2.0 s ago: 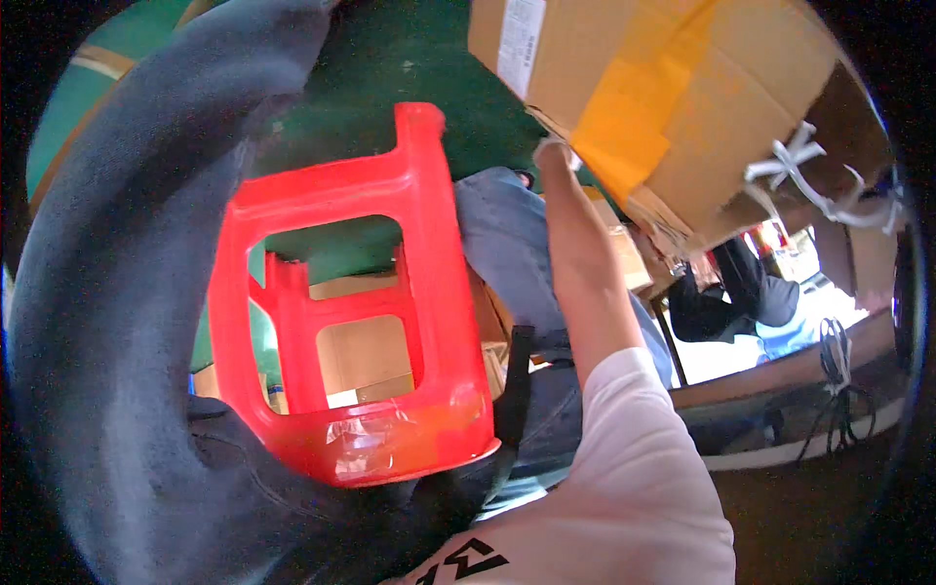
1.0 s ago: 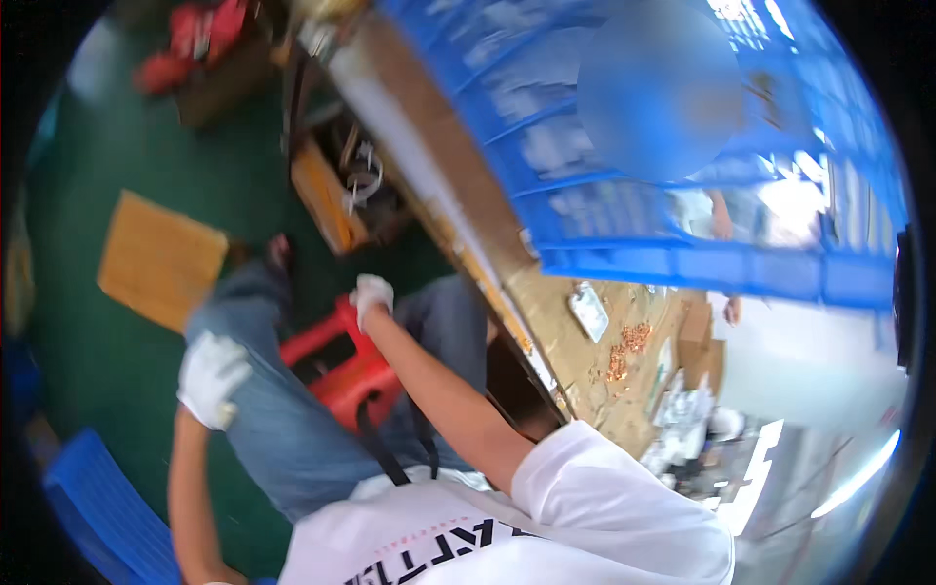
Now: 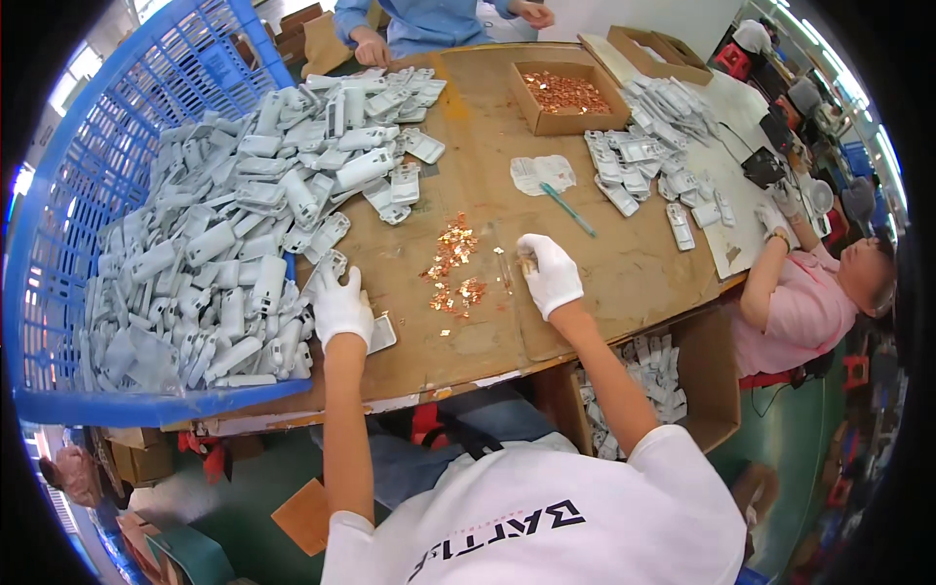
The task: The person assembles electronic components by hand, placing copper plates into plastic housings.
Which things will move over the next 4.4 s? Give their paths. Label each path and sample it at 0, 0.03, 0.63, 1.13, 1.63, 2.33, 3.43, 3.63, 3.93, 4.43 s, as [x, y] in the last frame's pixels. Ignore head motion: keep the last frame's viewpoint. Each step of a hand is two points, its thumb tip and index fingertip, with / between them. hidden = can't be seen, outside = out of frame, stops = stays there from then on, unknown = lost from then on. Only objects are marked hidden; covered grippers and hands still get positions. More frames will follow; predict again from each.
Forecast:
white plastic housing: [331, 272] [332, 269] [370, 264] [341, 356] [364, 447] [416, 382] [412, 373] [419, 381] [453, 421] [477, 438]
left hand: [357, 293]/[353, 273] [358, 292]/[354, 272] [351, 270]/[353, 246] [328, 353]/[336, 330] [364, 448]/[358, 423] [421, 384]/[394, 344] [416, 374]/[394, 354] [422, 384]/[407, 361] [447, 420]/[444, 409] [472, 432]/[469, 427]
right hand: [526, 260]/[522, 245] [528, 261]/[525, 243] [520, 266]/[511, 263] [526, 236]/[524, 225] [516, 248]/[513, 245] [510, 259]/[503, 249] [413, 365]/[408, 345] [424, 375]/[424, 354] [463, 415]/[459, 408] [482, 433]/[480, 424]

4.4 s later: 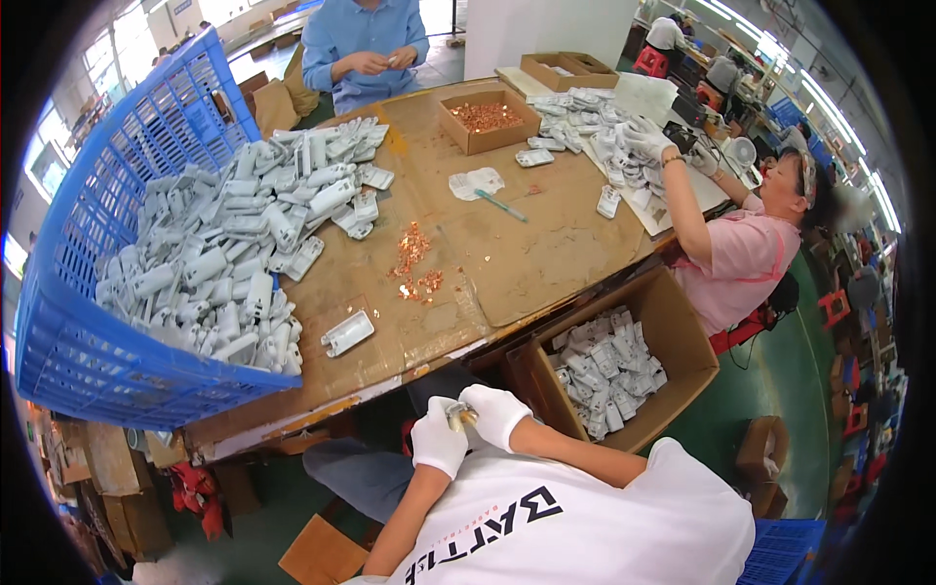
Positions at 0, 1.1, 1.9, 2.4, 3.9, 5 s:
white plastic housing: [461, 417] [527, 141] hidden hidden hidden hidden
white plastic housing: [303, 257] [303, 257] [300, 259] [330, 282] [426, 265] [485, 218]
left hand: [455, 411]/[451, 407] [320, 340]/[308, 320] [300, 274]/[304, 276] [324, 282]/[321, 270] [416, 262]/[417, 251] [478, 213]/[480, 207]
right hand: [465, 411]/[461, 404] [528, 152]/[529, 140] [466, 264]/[460, 262] [458, 277]/[456, 263] [430, 259]/[434, 253] [492, 220]/[493, 215]

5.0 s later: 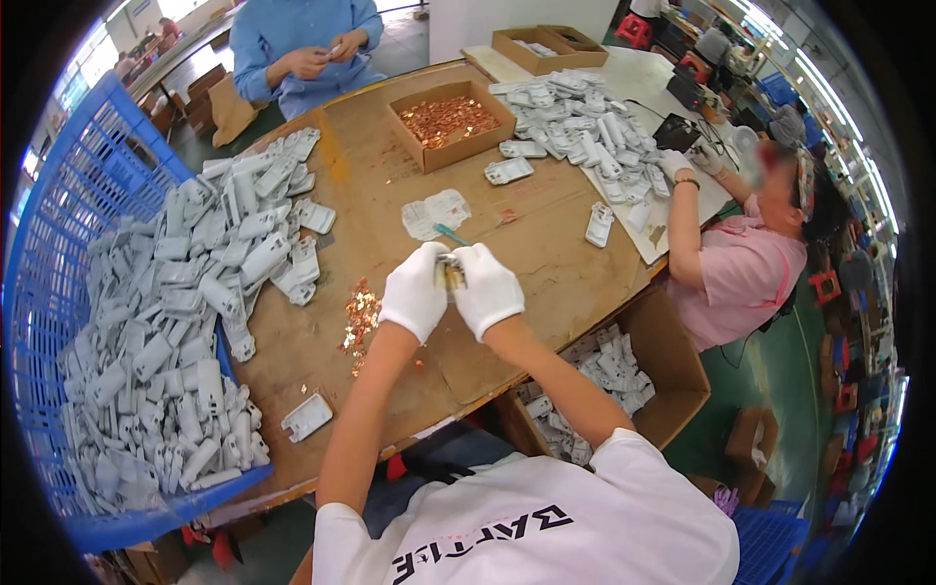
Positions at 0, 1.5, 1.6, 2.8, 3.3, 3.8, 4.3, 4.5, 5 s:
white plastic housing: hidden [282, 315] [284, 315] [361, 376] [342, 386] [348, 379] [362, 371] [369, 359] [379, 354]
white plastic housing: hidden [305, 312] [307, 315] [292, 332] stops
left hand: [440, 264]/[443, 254] [299, 334]/[299, 326] [300, 334]/[298, 325] [361, 379]/[341, 348] [352, 381]/[322, 357] [347, 387]/[321, 364] [352, 371]/[346, 360] [355, 360]/[351, 351] [362, 349]/[358, 342]
right hand: [458, 270]/[459, 264] [396, 305]/[387, 299] [396, 305]/[388, 298] [410, 303]/[406, 293] [346, 382]/[335, 377] [348, 370]/[350, 354] [373, 367]/[365, 353] [375, 358]/[367, 346] [390, 363]/[374, 329]

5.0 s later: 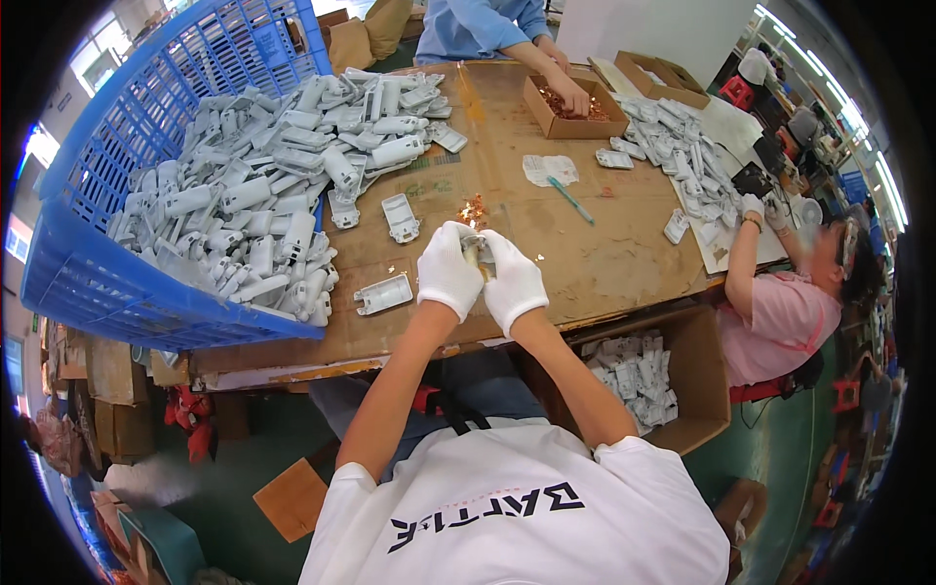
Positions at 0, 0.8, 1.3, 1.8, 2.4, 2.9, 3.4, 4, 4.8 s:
white plastic housing: [478, 254] [461, 259] [467, 268] [484, 256] [505, 272] [515, 261] [570, 272] [592, 181] hidden
left hand: [464, 246]/[464, 238] [460, 267]/[452, 239] [464, 278]/[455, 238] [481, 255]/[482, 243] [492, 254]/[503, 248] [505, 242]/[516, 235] [565, 247]/[575, 246] [515, 222]/[507, 201] [385, 219]/[387, 215]
right hand: [485, 266]/[482, 231] [473, 292]/[465, 252] [473, 298]/[461, 261] [494, 287]/[485, 270] [508, 288]/[508, 271] [519, 279]/[521, 260] [568, 284]/[573, 268] [598, 197]/[596, 181] [492, 226]/[485, 219]

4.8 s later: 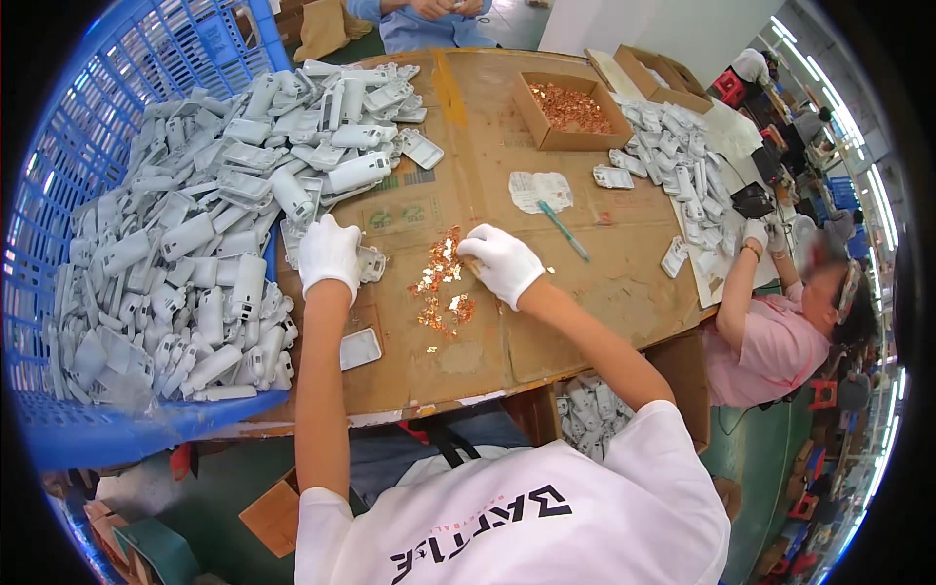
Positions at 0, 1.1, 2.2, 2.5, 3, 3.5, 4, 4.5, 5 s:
white plastic housing: [367, 263] [451, 312] [474, 441] [453, 423] [609, 154] hidden hidden hidden hidden
white plastic housing: [294, 243] [294, 243] [294, 243] [294, 243] [294, 243] [363, 261] [394, 257] [416, 332] [426, 407]
left hand: [351, 249]/[354, 243] [449, 308]/[440, 277] [465, 438]/[466, 429] [452, 410]/[450, 392] [325, 283]/[312, 257] [364, 294]/[370, 291] [367, 260]/[379, 246] [412, 336]/[393, 279] [425, 398]/[410, 360]
right hand: [474, 259]/[466, 251] [471, 297]/[466, 283] [483, 440]/[481, 431] [466, 422]/[459, 408] [606, 152]/[611, 140] [457, 284]/[455, 277] [477, 280]/[478, 277] [498, 269]/[483, 263] [482, 260]/[487, 253]

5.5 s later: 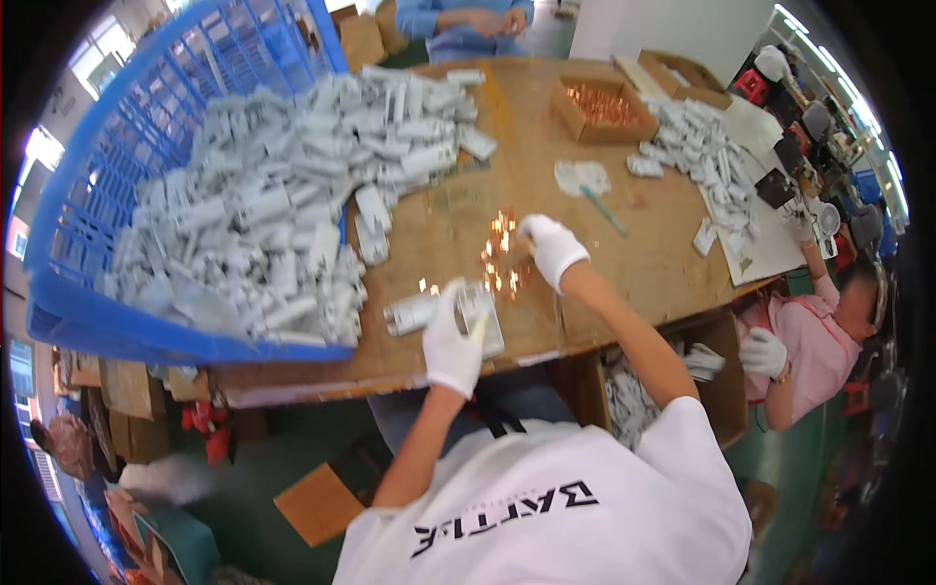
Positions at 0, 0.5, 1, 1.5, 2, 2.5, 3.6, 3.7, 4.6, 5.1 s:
white plastic housing: [478, 319] [480, 318] [507, 410] [513, 427] [505, 423] [501, 424] [619, 201] [676, 164] hidden hidden
white plastic housing: hidden hidden hidden hidden hidden hidden hidden hidden [394, 296] [480, 391]
left hand: [482, 318]/[461, 285] [483, 323]/[464, 288] [516, 426]/[507, 395] [512, 442]/[512, 417] [497, 429]/[504, 416] [492, 431]/[497, 416] [472, 246]/[457, 210] [401, 222]/[385, 194] [370, 270]/[389, 273] [488, 396]/[482, 359]
right hand: [530, 240]/[528, 232] [484, 309]/[485, 296] [509, 414]/[505, 408] [517, 433]/[517, 421] [510, 427]/[519, 420] [511, 440]/[508, 423] [607, 224]/[599, 210] [664, 177]/[666, 167] [520, 252]/[520, 249] [545, 254]/[540, 244]

